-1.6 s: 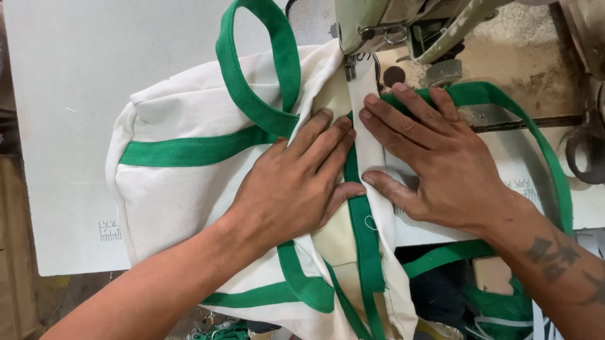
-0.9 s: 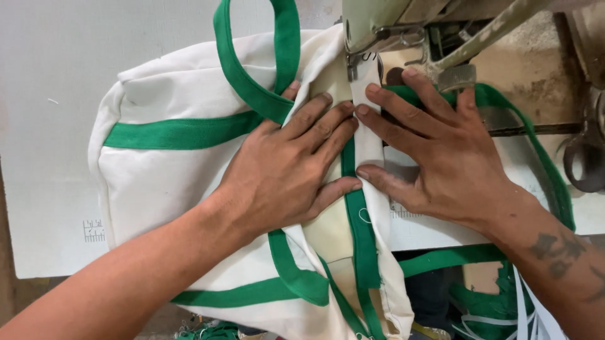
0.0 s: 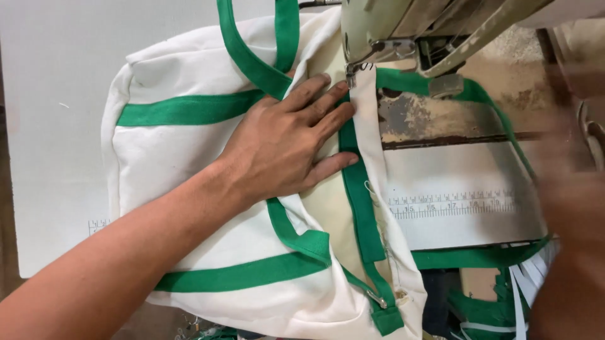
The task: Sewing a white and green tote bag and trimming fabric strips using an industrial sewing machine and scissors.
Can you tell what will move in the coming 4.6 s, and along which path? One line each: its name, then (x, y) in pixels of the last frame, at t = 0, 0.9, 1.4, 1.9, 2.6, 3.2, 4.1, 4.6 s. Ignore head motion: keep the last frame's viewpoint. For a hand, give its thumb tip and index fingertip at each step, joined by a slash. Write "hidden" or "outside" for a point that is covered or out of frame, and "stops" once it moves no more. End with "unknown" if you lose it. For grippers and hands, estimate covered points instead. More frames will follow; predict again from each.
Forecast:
white tote bag with green handles: (260, 175) (265, 188) (265, 195) (265, 193) (259, 181) (252, 188) (255, 198) (256, 177)
left hand: (356, 160)/(355, 101) (380, 339)/(361, 261) (328, 286)/(361, 254) (386, 232)/(378, 177) (373, 234)/(366, 166) (372, 240)/(362, 183) (360, 209)/(352, 162) (362, 205)/(355, 151)
right hand: (396, 181)/(403, 118) (388, 289)/(384, 303) (385, 307)/(411, 332) (374, 293)/(390, 328) (367, 304)/(383, 283) (365, 318)/(386, 339) (364, 206)/(355, 144) (361, 194)/(354, 126)

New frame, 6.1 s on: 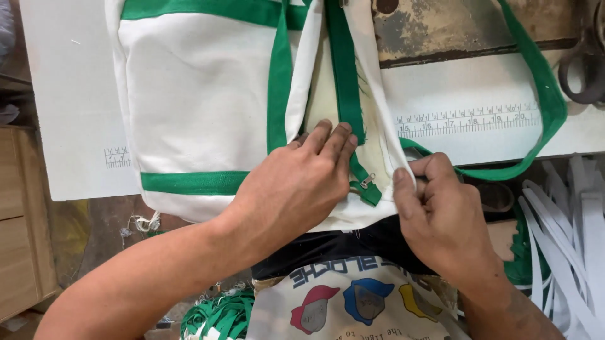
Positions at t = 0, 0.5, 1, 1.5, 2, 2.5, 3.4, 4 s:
white tote bag with green handles: (255, 94) (252, 89) (248, 89) (246, 94) (248, 91) (246, 90) (244, 88) (239, 81)
left hand: (331, 169)/(356, 134) (335, 173)/(347, 142) (333, 179)/(354, 148) (324, 186)/(356, 151) (337, 177)/(350, 150) (331, 178)/(339, 158) (337, 159)/(355, 128) (353, 127)/(342, 90)
right hand: (398, 175)/(409, 183) (367, 189)/(372, 185) (363, 184)/(365, 200) (483, 165)/(454, 143) (377, 205)/(381, 199) (378, 203)/(378, 191) (362, 107)/(352, 57) (352, 130)/(346, 60)

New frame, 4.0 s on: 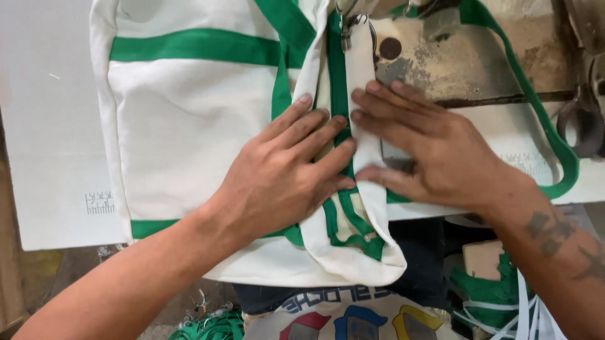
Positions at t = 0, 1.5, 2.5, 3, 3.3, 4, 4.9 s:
white tote bag with green handles: (241, 132) (234, 99) (235, 102) (239, 99) (233, 99) stops
left hand: (360, 181)/(350, 145) (373, 239)/(375, 195) (338, 125)/(341, 131) (339, 162)/(342, 147) (344, 167)/(355, 134) (331, 169)/(357, 129) (334, 168)/(358, 132)
right hand: (358, 180)/(353, 113) (373, 241)/(352, 204) (371, 180)/(390, 153) (367, 198)/(370, 172) (366, 193)/(372, 172) (362, 181)/(360, 122) (365, 173)/(358, 111)

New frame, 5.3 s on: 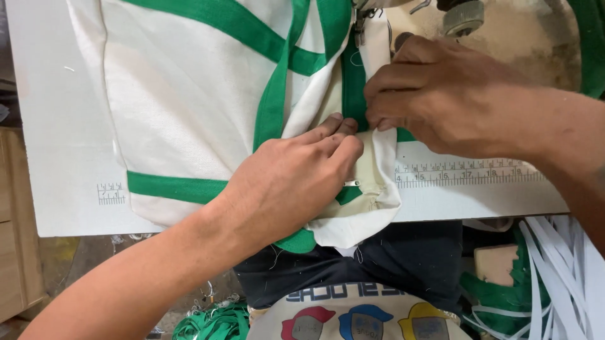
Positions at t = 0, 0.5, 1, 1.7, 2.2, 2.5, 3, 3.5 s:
white tote bag with green handles: (241, 99) (241, 98) (244, 94) (245, 102) (241, 90) (236, 69) (232, 47) (230, 47)
left hand: (349, 162)/(344, 155) (339, 165)/(360, 139) (340, 163)/(370, 124) (347, 162)/(370, 127) (351, 162)/(373, 125) (346, 137)/(367, 100) (347, 114)/(359, 86) (357, 110)/(371, 68)
right hand: (390, 115)/(378, 118) (372, 173)/(369, 134) (388, 204)/(430, 175) (393, 174)/(397, 162) (367, 174)/(371, 122) (365, 148)/(367, 94) (368, 123)/(371, 75) (366, 127)/(370, 88)

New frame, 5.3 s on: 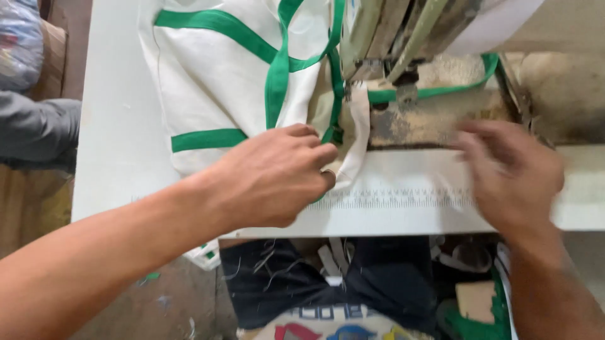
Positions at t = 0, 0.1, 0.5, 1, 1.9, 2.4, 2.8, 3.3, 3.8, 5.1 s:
white tote bag with green handles: (255, 85) (253, 84) (256, 82) (253, 89) (249, 82) (247, 73) (212, 115) (234, 105) (233, 101) (227, 91)
left hand: (306, 185)/(327, 176) (321, 184)/(318, 186) (362, 211)/(346, 140) (357, 215)/(344, 135) (346, 209)/(345, 131) (331, 209)/(341, 120) (336, 222)/(332, 219) (340, 146)/(331, 139) (347, 157)/(340, 134) (149, 165)/(202, 153)
right hand: (467, 131)/(467, 123) (408, 131)/(405, 135) (368, 150)/(379, 137) (345, 155)/(358, 147) (347, 157)/(346, 134) (347, 145)/(348, 121) (364, 145)/(349, 121) (357, 165)/(340, 153) (363, 163)/(349, 151) (360, 176)/(344, 162)

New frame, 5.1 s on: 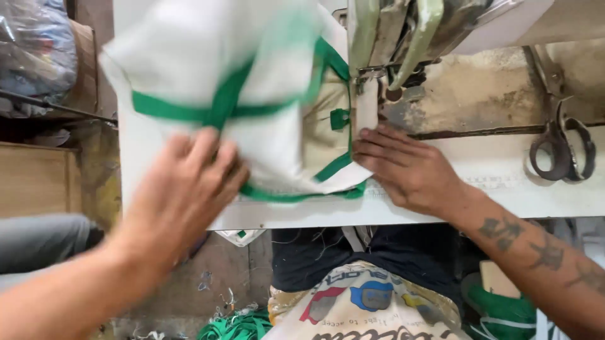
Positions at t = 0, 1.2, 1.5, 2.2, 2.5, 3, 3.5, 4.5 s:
white tote bag with green handles: (241, 94) (252, 88) (249, 90) (250, 105) (259, 130) (246, 124) (242, 125) (242, 108)
left hand: (179, 166)/(223, 152) (347, 132)/(363, 108) (347, 138)/(354, 121) (347, 167)/(358, 126) (337, 189)/(347, 183) (348, 165)/(355, 129) (350, 170)/(360, 126) (351, 155)/(359, 112)
right hand: (371, 167)/(355, 153) (367, 130)/(369, 96) (362, 132)/(368, 99) (373, 127)/(369, 94) (376, 145)/(357, 131) (370, 155)/(362, 145) (365, 150)/(364, 144) (368, 140)/(361, 131)

